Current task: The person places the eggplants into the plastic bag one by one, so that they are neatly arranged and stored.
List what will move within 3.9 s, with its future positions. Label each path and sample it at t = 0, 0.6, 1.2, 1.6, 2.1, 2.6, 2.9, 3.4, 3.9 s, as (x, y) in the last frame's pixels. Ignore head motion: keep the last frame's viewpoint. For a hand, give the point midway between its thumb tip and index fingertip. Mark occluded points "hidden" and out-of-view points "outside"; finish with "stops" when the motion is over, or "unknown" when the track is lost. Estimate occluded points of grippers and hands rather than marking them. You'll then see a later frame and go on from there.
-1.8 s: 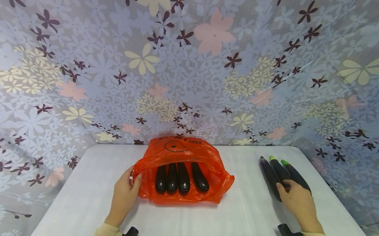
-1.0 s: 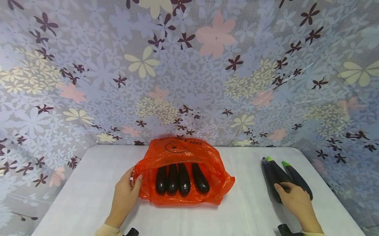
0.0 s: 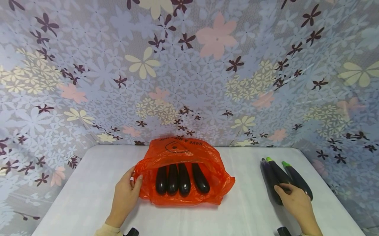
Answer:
long dark eggplant with grey-purple stem: (270, 180) (269, 179) (265, 178) (260, 178) (255, 178) (250, 180) (246, 183) (237, 190) (227, 195)
right hand: (283, 184) (281, 182) (275, 180) (270, 180) (265, 180) (260, 182) (256, 185) (247, 191) (238, 197)

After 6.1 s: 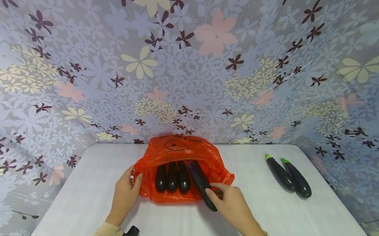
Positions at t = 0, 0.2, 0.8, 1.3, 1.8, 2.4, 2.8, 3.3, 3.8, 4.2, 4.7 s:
long dark eggplant with grey-purple stem: (203, 186) (200, 184) (197, 178) (194, 175) (193, 175) (192, 175) (192, 174) (191, 174) (191, 174) (192, 175) (194, 177)
right hand: (211, 187) (208, 185) (204, 182) (203, 180) (202, 180) (201, 179) (200, 181) (199, 181) (198, 180) (200, 180) (206, 180)

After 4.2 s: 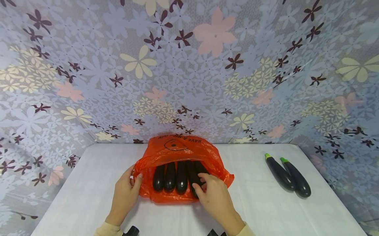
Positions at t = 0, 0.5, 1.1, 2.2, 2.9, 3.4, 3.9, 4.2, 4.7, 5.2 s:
right hand: (200, 180) (205, 179) (221, 178) (264, 170) (287, 169) (304, 169) (310, 171) (311, 174) (309, 178) (307, 178)

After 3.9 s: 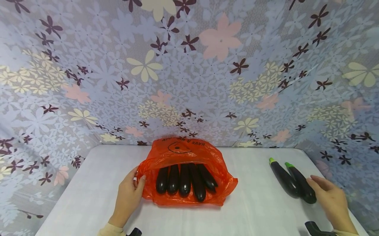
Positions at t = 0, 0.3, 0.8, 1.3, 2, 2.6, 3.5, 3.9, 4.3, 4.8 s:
dark eggplant with bright green stem: (301, 182) (301, 182) (301, 182) (301, 182) (305, 178) (297, 177) (284, 180) (276, 184) (271, 188) (264, 191)
right hand: (315, 177) (317, 180) (314, 183) (313, 183) (318, 181) (310, 178) (299, 178) (293, 180) (288, 182) (279, 184)

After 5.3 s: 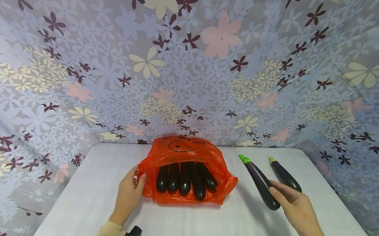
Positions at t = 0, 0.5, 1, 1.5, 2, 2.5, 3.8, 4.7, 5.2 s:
dark eggplant with bright green stem: (260, 183) (254, 185) (247, 187) (239, 191) (232, 194) (226, 196) (196, 192) (179, 181) (174, 176)
right hand: (273, 181) (266, 183) (259, 185) (251, 189) (244, 193) (236, 196) (205, 190) (189, 178) (183, 174)

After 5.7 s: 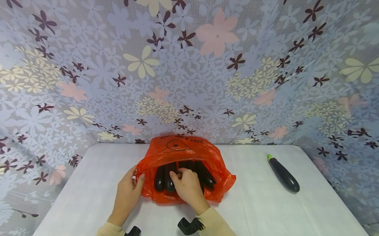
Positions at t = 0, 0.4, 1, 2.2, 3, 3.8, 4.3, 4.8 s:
right hand: (178, 171) (175, 172) (173, 169) (189, 179) (219, 182) (247, 168) (264, 163) (278, 162)

